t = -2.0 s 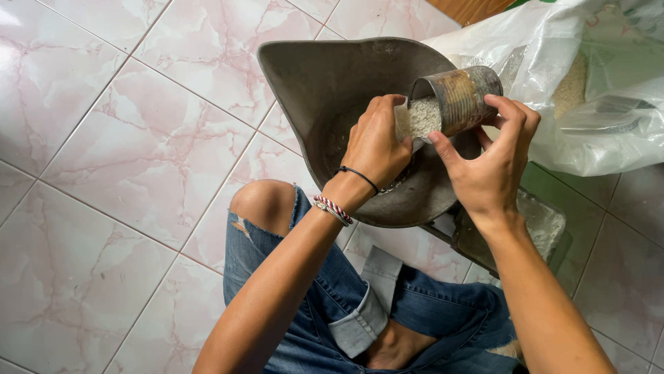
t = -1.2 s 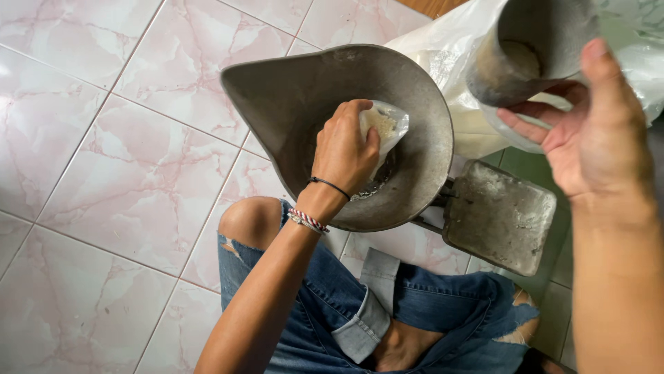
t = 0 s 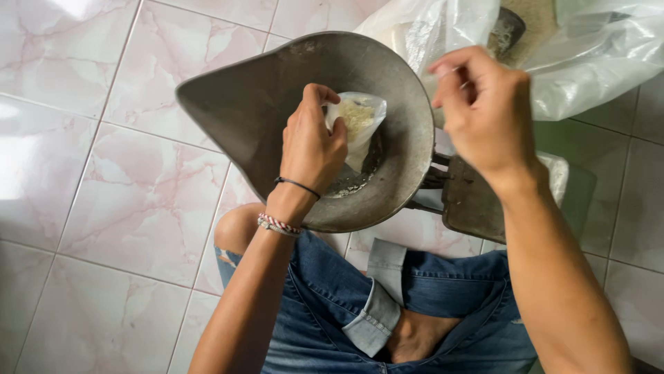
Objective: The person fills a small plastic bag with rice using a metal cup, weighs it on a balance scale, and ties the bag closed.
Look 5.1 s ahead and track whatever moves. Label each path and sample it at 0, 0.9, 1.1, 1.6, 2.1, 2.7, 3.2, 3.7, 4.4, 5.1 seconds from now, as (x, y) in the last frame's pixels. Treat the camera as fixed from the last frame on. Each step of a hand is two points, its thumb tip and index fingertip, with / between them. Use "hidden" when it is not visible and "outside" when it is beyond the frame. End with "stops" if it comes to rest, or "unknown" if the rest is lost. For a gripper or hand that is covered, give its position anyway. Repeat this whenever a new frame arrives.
small clear plastic bag of rice: (357, 125) (360, 131) (364, 130) (365, 129) (374, 131) (379, 135) (351, 137) (351, 138) (368, 142) (361, 141)
dark metal scale weight: hidden hidden hidden hidden (569, 178) (569, 178) (551, 179) (549, 178) (621, 174) (523, 177)
left hand: (336, 124)/(333, 103) (336, 121)/(335, 94) (343, 119)/(336, 98) (335, 96)/(331, 94) (367, 98)/(367, 116) (357, 107)/(358, 116) (320, 108)/(323, 122) (322, 111)/(323, 121) (340, 118)/(340, 128) (333, 119)/(336, 127)
right hand: (442, 68)/(431, 73) (394, 109)/(387, 96) (400, 98)/(391, 80) (402, 104)/(402, 88) (401, 86)/(390, 82) (639, 139)/(630, 137) (557, 180)/(565, 181) (565, 177)/(558, 183) outside/(656, 172) (553, 172)/(554, 182)

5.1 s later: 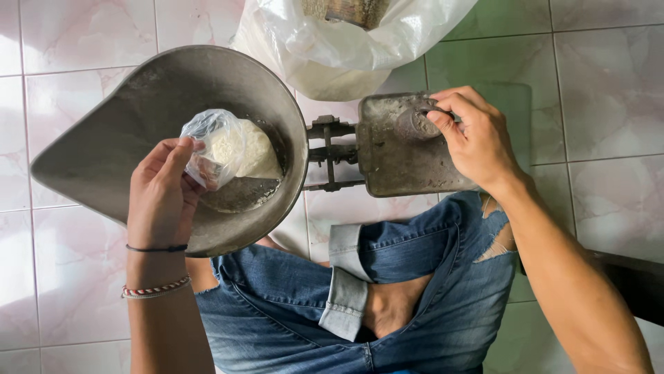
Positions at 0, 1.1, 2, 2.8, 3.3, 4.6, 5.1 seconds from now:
small clear plastic bag of rice: (233, 149) (235, 139) (236, 132) (236, 132) (236, 132) (236, 132) (248, 129)
left hand: (185, 139)/(197, 145) (191, 128)/(197, 136) (171, 118)/(190, 145) (39, 207)/(98, 182) (45, 204)/(99, 181) (150, 127)/(177, 127) (212, 122)/(216, 126)
right hand: (432, 110)/(439, 119) (419, 124)/(429, 130) (523, 108)/(486, 91) (600, 164)/(553, 135) (583, 156)/(546, 132) (444, 121)/(443, 111) (416, 126)/(423, 130)

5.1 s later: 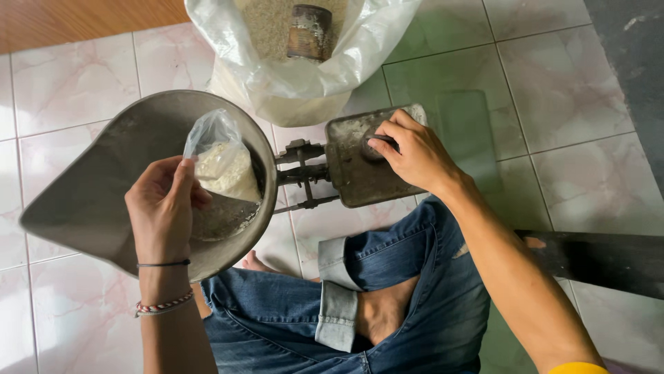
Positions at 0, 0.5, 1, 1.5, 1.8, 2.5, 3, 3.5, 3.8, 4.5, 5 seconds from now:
small clear plastic bag of rice: (222, 161) (223, 162) (222, 166) (220, 168) (221, 169) (211, 169) (218, 166) (209, 182) (193, 181) (186, 168) (181, 173)
dark metal scale weight: (375, 146) (384, 142) (440, 74) (441, 108) (433, 121) (428, 122) (428, 122) hidden hidden hidden hidden
left hand: (187, 159)/(192, 162) (188, 164)/(196, 170) (186, 168)/(194, 174) (188, 173)/(187, 177) (187, 172)/(182, 176) (176, 175)/(176, 184) (187, 171)/(187, 174) (167, 184)/(167, 162) (145, 161)/(162, 194) (147, 159)/(134, 170) (116, 160)/(107, 171)
right hand: (372, 140)/(380, 143) (388, 131)/(393, 132) (462, 50)/(463, 65) (448, 95)/(452, 105) (438, 111)/(441, 116) (434, 72)/(438, 64) (199, 112)/(187, 103) (198, 147)/(212, 144) (177, 164)/(195, 170) (176, 166)/(194, 165) (182, 152)/(220, 173)

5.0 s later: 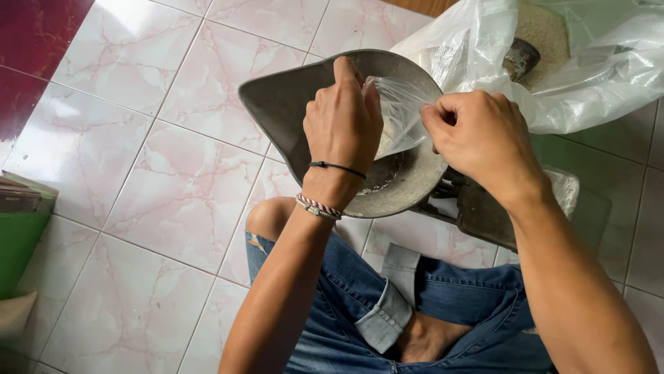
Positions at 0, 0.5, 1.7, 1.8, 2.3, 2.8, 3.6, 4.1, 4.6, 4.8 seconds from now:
small clear plastic bag of rice: (394, 123) (386, 120) (401, 113) (397, 113) (384, 114) (365, 95) (378, 96) (383, 85) (412, 94) (415, 115)
left hand: (368, 84)/(354, 88) (361, 77)/(369, 76) (388, 113)/(396, 119) (400, 120)/(394, 117) (401, 128)/(359, 78) (394, 94)/(402, 96) (387, 101)/(393, 107) (414, 119)/(408, 141) (389, 114)/(389, 117) (390, 128)/(390, 131)
right hand: (428, 107)/(459, 141) (386, 150)/(428, 82) (376, 93)/(384, 92) (391, 63)/(397, 99) (374, 72)/(401, 88) (415, 115)/(399, 128) (407, 136)/(411, 112) (429, 143)/(421, 153) (391, 138)/(393, 133) (384, 140)/(386, 134)

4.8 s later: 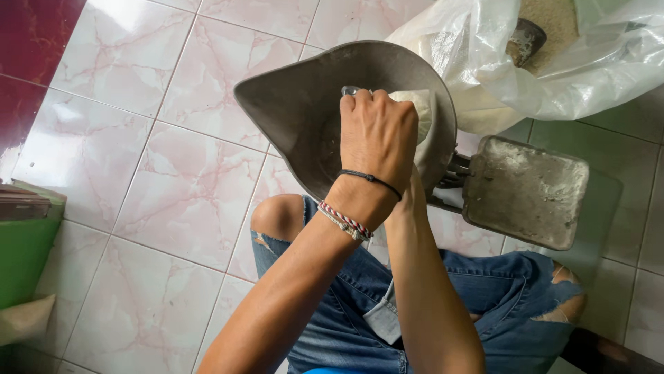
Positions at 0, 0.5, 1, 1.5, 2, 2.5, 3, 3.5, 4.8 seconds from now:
small clear plastic bag of rice: (418, 110) (418, 108) (425, 112) (422, 102) (425, 97) (425, 95) (424, 92) (412, 78) (382, 151)
left hand: (393, 127)/(393, 130) (388, 139)/(388, 128) (395, 121)/(390, 115) (379, 117)/(385, 104) (382, 129)/(385, 118) (370, 122)/(381, 78) (375, 126)/(387, 128) (376, 121)/(376, 94) (369, 124)/(372, 112)
right hand: (387, 137)/(389, 130) (384, 128)/(385, 119) (387, 122)/(390, 127) (378, 120)/(381, 113) (378, 123)/(385, 114) (375, 121)/(381, 111) (383, 119)/(387, 114) (375, 116)/(388, 104) (379, 123)/(379, 117)

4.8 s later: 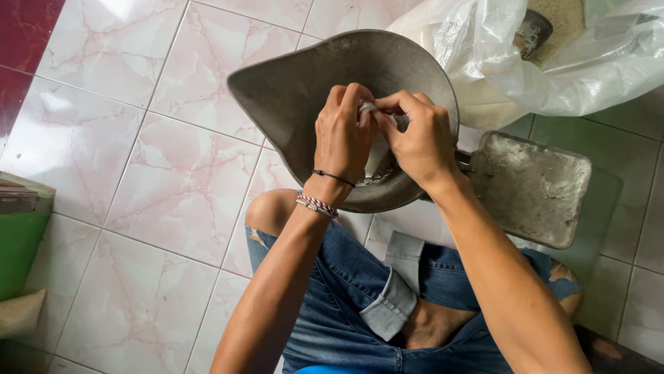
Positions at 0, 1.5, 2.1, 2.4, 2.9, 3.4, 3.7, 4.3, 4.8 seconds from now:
small clear plastic bag of rice: (378, 143) (378, 141) (391, 144) (392, 140) (393, 139) (394, 131) (349, 112) (64, 245) (28, 274)
left hand: (365, 114)/(368, 102) (373, 116)/(374, 108) (390, 122)/(396, 113) (400, 117)/(393, 118) (409, 109)/(396, 123) (397, 110)/(399, 114) (342, 95)/(352, 89) (89, 248)/(56, 237) (28, 278)/(6, 286)
right hand: (375, 114)/(376, 107) (385, 114)/(385, 110) (410, 108)/(408, 108) (409, 98)/(414, 101) (402, 84)/(434, 107) (398, 74)/(407, 105) (345, 148)/(348, 80) (86, 256)/(39, 233) (132, 275)/(97, 248)

